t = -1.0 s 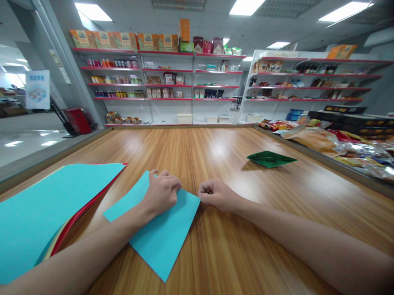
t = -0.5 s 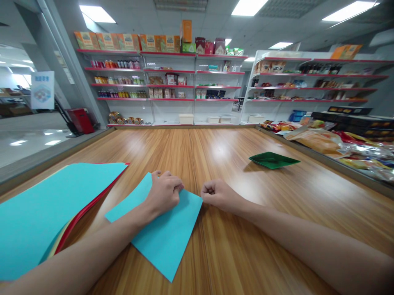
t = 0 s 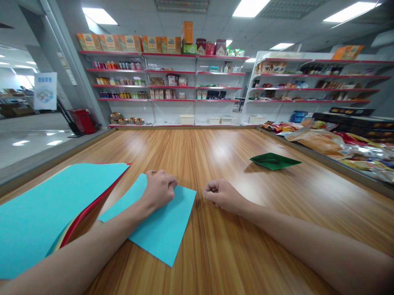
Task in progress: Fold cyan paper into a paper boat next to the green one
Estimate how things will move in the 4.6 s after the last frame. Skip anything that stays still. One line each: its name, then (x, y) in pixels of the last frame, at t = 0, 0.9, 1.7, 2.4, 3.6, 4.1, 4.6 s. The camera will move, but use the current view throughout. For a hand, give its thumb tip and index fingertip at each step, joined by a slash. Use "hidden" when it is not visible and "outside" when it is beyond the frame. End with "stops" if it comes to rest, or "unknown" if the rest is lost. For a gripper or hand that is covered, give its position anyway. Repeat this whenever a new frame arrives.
folded cyan paper sheet: (154, 215) (174, 228) (178, 230) (177, 228) (192, 191) (189, 185) (181, 211)
left hand: (174, 182)/(175, 190) (192, 192)/(189, 200) (199, 209)/(196, 211) (194, 196)/(198, 197) (186, 179)/(185, 175) (184, 177)/(182, 174) (194, 199)/(196, 179)
right hand: (207, 196)/(208, 199) (204, 206)/(210, 210) (198, 205)/(208, 211) (200, 214)/(214, 217) (216, 170)/(219, 191) (212, 174)/(215, 183) (204, 196)/(207, 197)

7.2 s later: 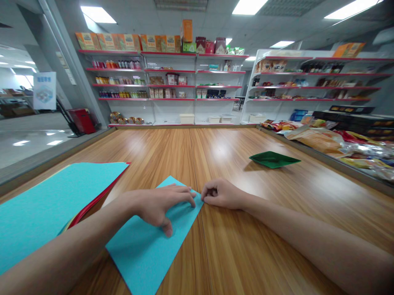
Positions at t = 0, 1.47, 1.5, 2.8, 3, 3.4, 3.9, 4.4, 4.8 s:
folded cyan paper sheet: (161, 225) (172, 223) (172, 223) (163, 224) (163, 224) (162, 225) (164, 227) stops
left hand: (172, 237)/(197, 209) (194, 235)/(203, 200) (194, 236)/(203, 201) (179, 243)/(199, 211) (177, 241)/(198, 211) (175, 242)/(197, 213) (176, 244)/(197, 212) (189, 238)/(200, 206) (186, 241)/(200, 208)
right hand: (208, 200)/(203, 202) (209, 204)/(204, 207) (209, 204)/(204, 206) (208, 202)/(203, 204) (208, 201)/(203, 204) (210, 197)/(204, 199) (210, 193)/(207, 195) (202, 221)/(200, 224) (203, 216)/(202, 218)

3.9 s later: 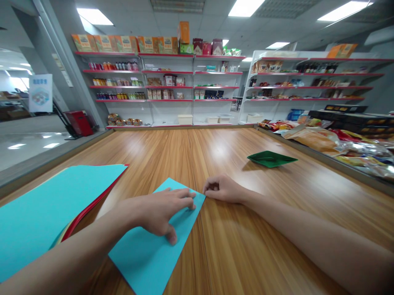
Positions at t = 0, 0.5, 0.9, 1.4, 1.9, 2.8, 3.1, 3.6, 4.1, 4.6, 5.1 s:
left hand: (175, 244)/(195, 212) (187, 238)/(198, 206) (184, 241)/(198, 208) (183, 242)/(198, 207) (183, 241)/(198, 207) (182, 241)/(199, 209) stops
right hand: (208, 193)/(205, 195) (200, 220)/(199, 224) (201, 216)/(200, 218) (204, 206)/(202, 209) (205, 204)/(202, 207) (206, 194)/(209, 196) (208, 192)/(208, 194) (207, 202)/(206, 205) (208, 197)/(208, 198) (208, 193)/(208, 194) (207, 196)/(206, 198)

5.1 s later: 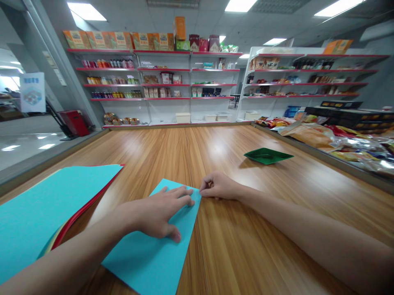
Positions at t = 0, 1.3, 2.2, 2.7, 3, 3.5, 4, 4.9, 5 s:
folded cyan paper sheet: (161, 230) (161, 228) (163, 229) (162, 229) (162, 229) (162, 229) (162, 231) (203, 246) (204, 246)
left hand: (179, 240)/(195, 207) (178, 240)/(196, 209) (179, 242)/(197, 209) (179, 244)/(197, 209) (178, 243)/(196, 210) (178, 241)/(195, 210) (180, 244)/(195, 209) (200, 238)/(200, 205) (200, 238)/(199, 203)
right hand: (203, 195)/(202, 197) (201, 224)/(209, 226) (204, 212)/(212, 214) (206, 205)/(215, 207) (206, 202)/(217, 204) (208, 197)/(217, 198) (212, 188)/(219, 190) (203, 201)/(214, 213) (204, 201)/(215, 213)

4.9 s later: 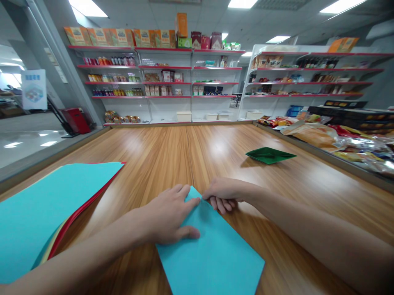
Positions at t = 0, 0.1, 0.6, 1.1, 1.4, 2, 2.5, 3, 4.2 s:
folded cyan paper sheet: (204, 244) (206, 244) (206, 245) (205, 244) (197, 236) (201, 236) (198, 234) stops
left hand: (202, 236)/(202, 203) (202, 237)/(201, 201) (198, 236)/(193, 205) (198, 237)/(204, 199) (191, 229)/(192, 197) (195, 228)/(194, 194) (191, 225)/(188, 193) (187, 224)/(181, 195) (205, 245)/(209, 201)

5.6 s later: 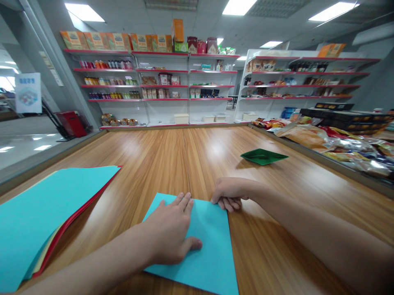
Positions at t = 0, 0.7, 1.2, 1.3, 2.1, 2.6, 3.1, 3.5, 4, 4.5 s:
folded cyan paper sheet: (188, 236) (183, 235) (183, 236) (181, 235) (193, 226) (196, 221) (192, 220) (192, 220) stops
left hand: (201, 245)/(195, 200) (198, 242)/(190, 200) (197, 243)/(189, 200) (195, 239)/(186, 199) (212, 228)/(192, 198) (209, 222)/(195, 196) (204, 220)/(192, 195) (205, 221)/(192, 196) unknown
right hand: (214, 203)/(223, 210) (217, 202)/(225, 209) (221, 204)/(233, 210) (224, 204)/(235, 208) (195, 196)/(203, 207) (198, 191)/(206, 203) (204, 190)/(210, 201) (217, 188)/(226, 198) (218, 189)/(227, 199) (230, 190)/(239, 195)

